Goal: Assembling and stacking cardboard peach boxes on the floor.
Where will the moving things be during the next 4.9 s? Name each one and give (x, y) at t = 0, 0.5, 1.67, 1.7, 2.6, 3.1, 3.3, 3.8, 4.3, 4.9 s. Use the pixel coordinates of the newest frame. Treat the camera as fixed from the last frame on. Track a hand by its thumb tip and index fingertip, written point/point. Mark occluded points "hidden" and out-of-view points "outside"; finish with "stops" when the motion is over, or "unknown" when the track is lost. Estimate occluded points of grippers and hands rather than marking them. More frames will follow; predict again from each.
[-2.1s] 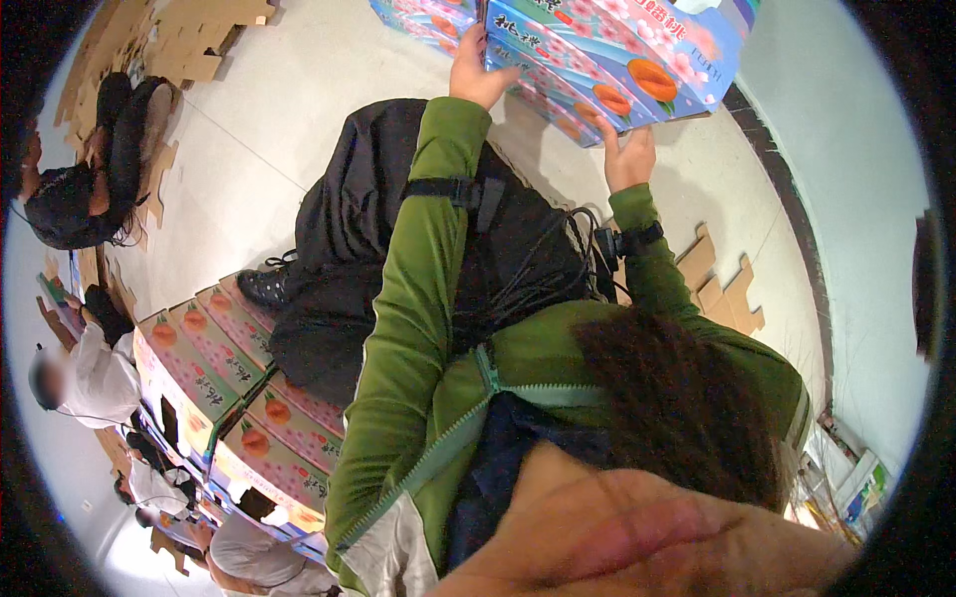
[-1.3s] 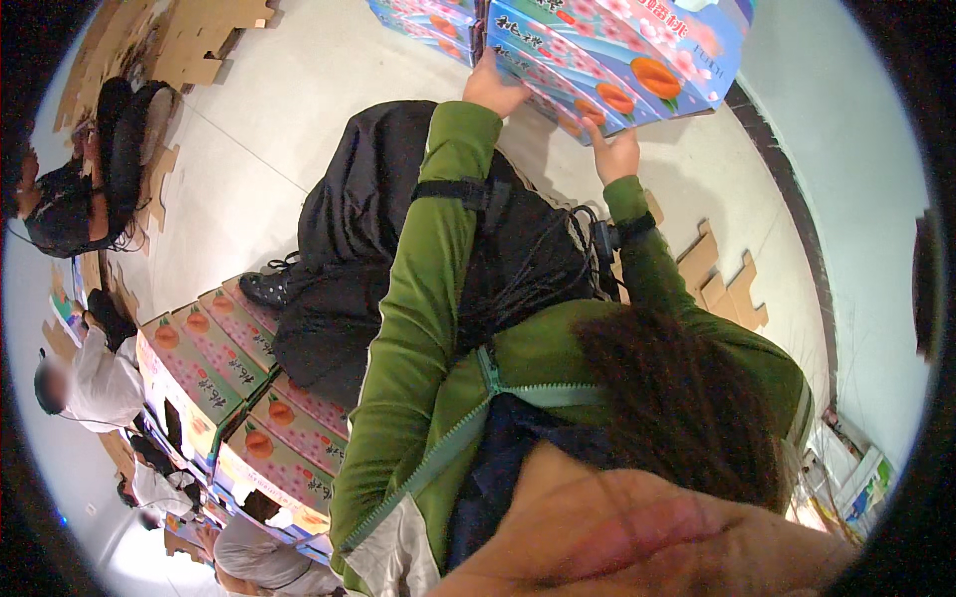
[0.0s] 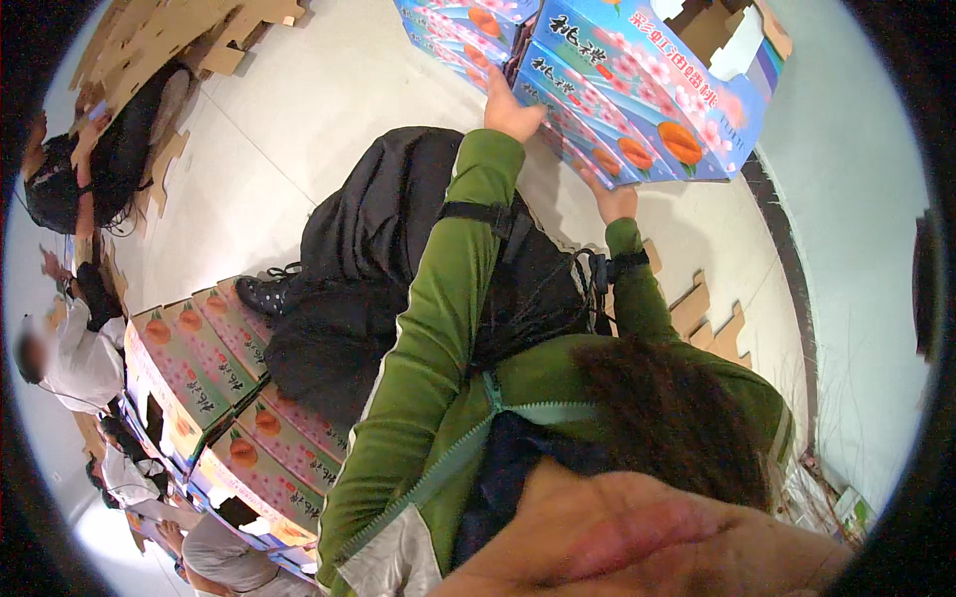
stack of four peach boxes: (642, 90) (645, 90) (539, 128) (538, 128) (573, 88) (549, 109) (513, 121) (607, 101) (614, 104) (624, 114)
stack of three peach boxes: (463, 30) (463, 30) (467, 13) (466, 14) (467, 23) (443, 46) stops
left hand: (541, 99)/(499, 58) (549, 105)/(498, 65) (558, 107)/(517, 61) (559, 107)/(518, 62) (559, 117)/(517, 64) (563, 117)/(517, 64) (560, 118)/(516, 65) (557, 117)/(513, 54) (560, 123)/(518, 57) (559, 125)/(518, 58)
right hand: (584, 173)/(602, 158) (578, 194)/(606, 202) outside outside outside (496, 23)/outside (663, 47)/(698, 14) (762, 118)/(781, 112) (737, 110)/(763, 100) (741, 113)/(757, 101)

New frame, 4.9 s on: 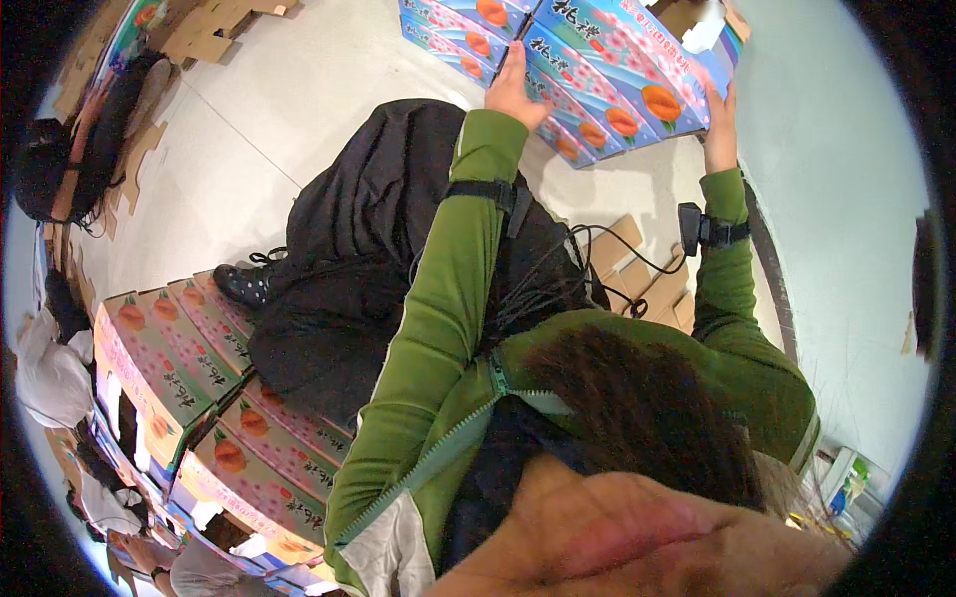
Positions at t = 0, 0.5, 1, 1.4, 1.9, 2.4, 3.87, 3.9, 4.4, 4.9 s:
stack of four peach boxes: (627, 72) (626, 71) (621, 49) stops
printed cardboard peach box: hidden hidden hidden (354, 588) (354, 588) (354, 588) (318, 568) (311, 555) (612, 342) outside
left hand: (549, 103)/(513, 43) (549, 104)/(512, 44) (556, 154)/(561, 134) (513, 198)/(519, 183) (318, 361)/(305, 337) (389, 549)/(360, 550) (482, 584)/outside (479, 577)/outside (551, 355)/(563, 291) (423, 110)/(405, 3)
right hand: (711, 84)/(722, 79) (721, 93)/(714, 82) (648, 161)/(643, 140) (637, 125)/(655, 135) (464, 178)/(498, 157) (300, 366)/(283, 334) (441, 524)/(342, 507) (452, 534)/(324, 511) (626, 268)/(560, 122) (539, 6)/outside

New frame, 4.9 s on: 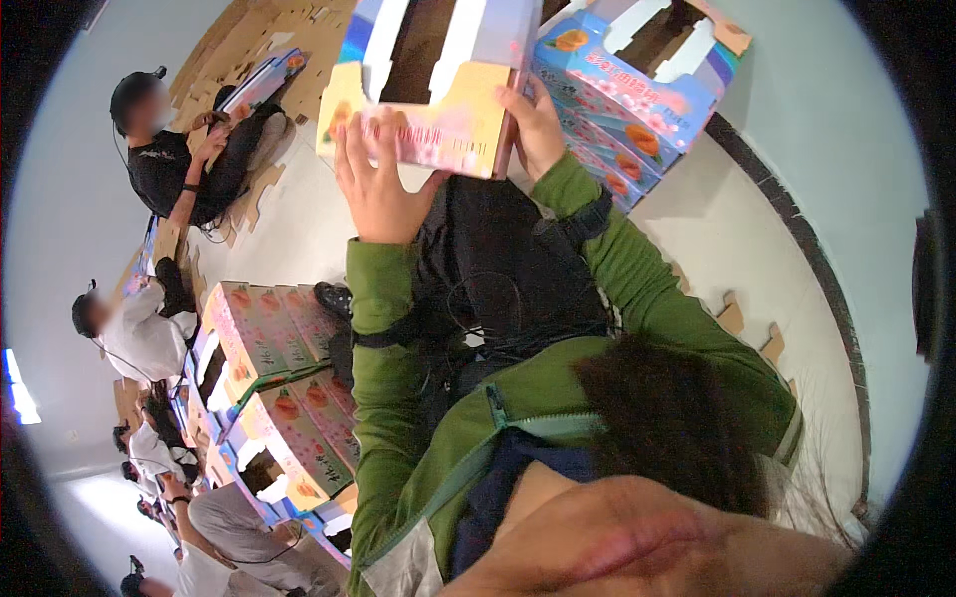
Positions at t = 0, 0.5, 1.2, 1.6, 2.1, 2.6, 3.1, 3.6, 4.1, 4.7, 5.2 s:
printed cardboard peach box: (433, 67) (415, 42) (401, 214) (411, 237) (392, 161) (436, 17) (501, 3) (508, 17) (513, 15) (530, 22) (460, 35)
left hand: (436, 178)/(400, 115) (339, 178)/(347, 160) (247, 269)/(278, 246) (283, 262)/(302, 260) (291, 281)/(310, 259) (375, 78)/(396, 75) (459, 43)/(485, 53) (501, 45)/(513, 80) (483, 45)/(509, 77) (426, 25)/(438, 24) (417, 54)/(425, 50)
right hand: (497, 91)/(505, 69) (491, 69)/(479, 59) (471, 143)/(469, 169) (474, 138)/(470, 172) (532, 155)/(486, 161) (502, 200)/(468, 225) (507, 197)/(487, 204) (510, 197)/(492, 201) (513, 190)/(481, 202) stops

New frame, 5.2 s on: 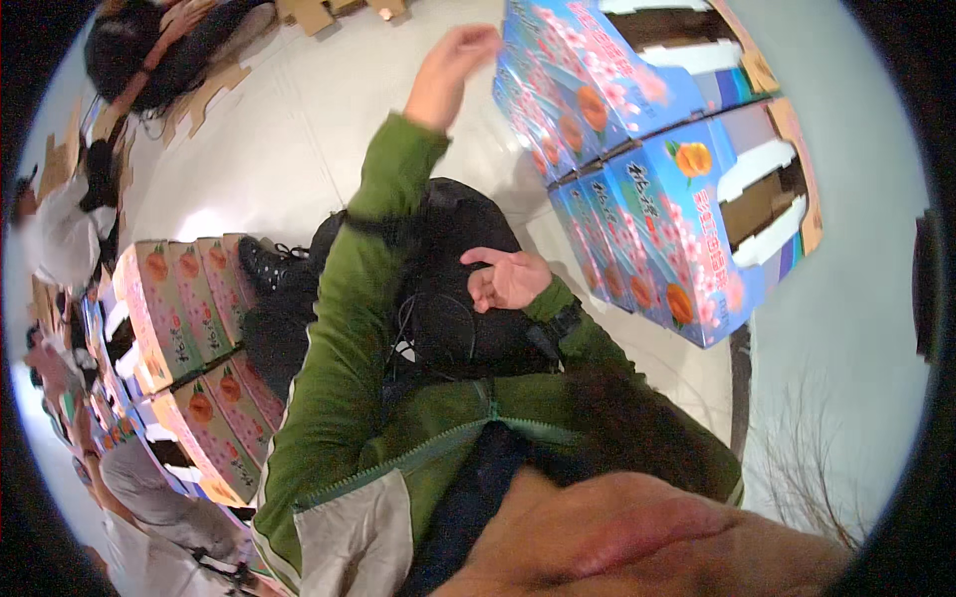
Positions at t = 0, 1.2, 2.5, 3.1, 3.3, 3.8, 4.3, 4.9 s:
printed cardboard peach box: (182, 448) (198, 452) (203, 507) (208, 339) (251, 203) (303, 147) (323, 158) (328, 152)
left hand: (489, 41)/(496, 31) outside (240, 577)/(236, 567) (242, 446)/(244, 440) (270, 332)/(269, 324) (253, 227)/(234, 229) (284, 224)/(273, 225) (290, 224)/(258, 211)
right hand: (516, 254)/(464, 261) (171, 418)/(168, 404) (206, 522)/(175, 498) (165, 344)/(158, 301) (240, 190)/(234, 156) (340, 130)/(353, 122) (366, 138)/(376, 132) (371, 132)/(385, 89)

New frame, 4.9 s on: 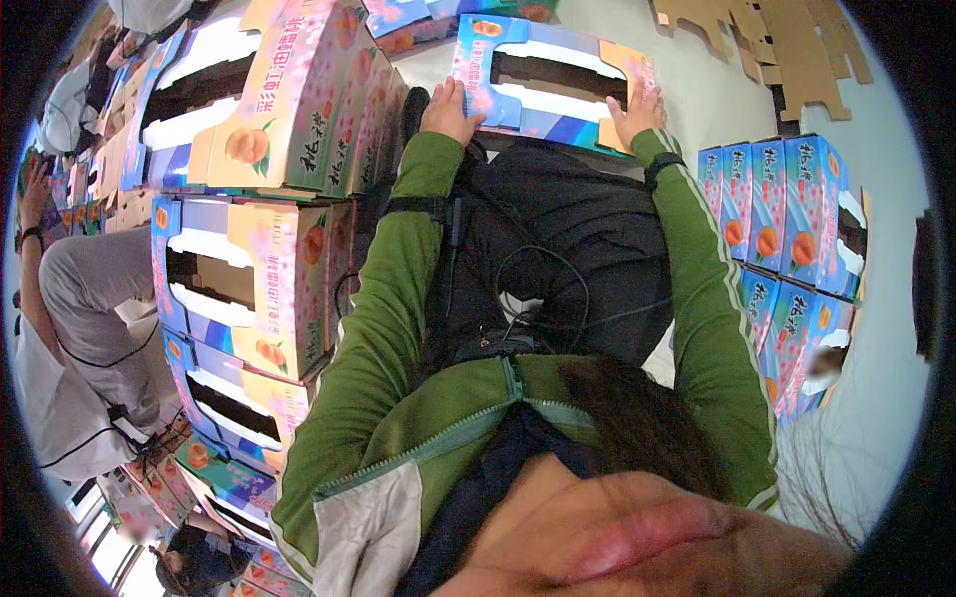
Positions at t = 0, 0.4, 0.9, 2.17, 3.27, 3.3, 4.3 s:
printed cardboard peach box: (556, 82) (556, 83) (547, 81) (545, 141) stops
printed cardboard peach box: (239, 281) (239, 281) (239, 281) (203, 366) (599, 24) (608, 21) (578, 80)
left hand: (483, 115)/(457, 77) (483, 119)/(460, 83) (431, 206)/(409, 181) (314, 434)/(229, 413) (615, 295)/(609, 224) (613, 279)/(607, 206) (474, 110)/(452, 73)
right hand: (610, 101)/(643, 81) (606, 99)/(640, 74) (542, 121)/(561, 108) (377, 465)/(330, 365) (627, 167)/(613, 122) (637, 157)/(618, 119) (692, 137)/(668, 127)

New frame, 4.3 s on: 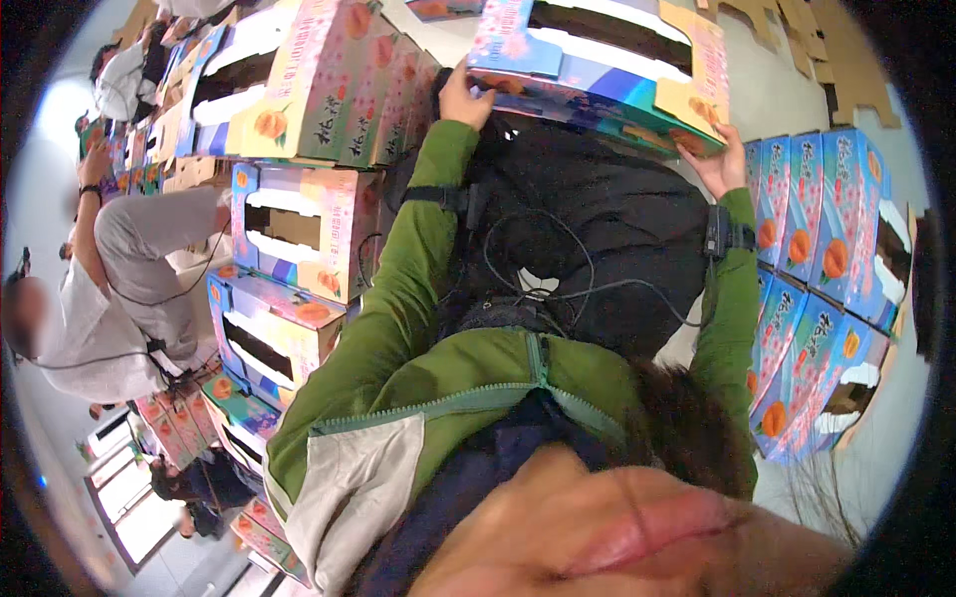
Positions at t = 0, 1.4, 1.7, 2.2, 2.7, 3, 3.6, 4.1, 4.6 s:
left hand: (496, 89)/(474, 54) (481, 101)/(455, 71) (482, 101)/(458, 70) (501, 105)/(468, 86) (503, 109)/(468, 84) (504, 112)/(474, 83) (505, 109)/(486, 92) (503, 105)/(486, 90) (381, 160)/(401, 151)
right hand: (722, 123)/(700, 112) (691, 117)/(677, 139) (692, 120)/(679, 138) (702, 116)/(693, 120) (699, 116)/(689, 115) (699, 122)/(683, 121) (704, 130)/(687, 129) (705, 130)/(690, 124) (703, 123)/(695, 123)

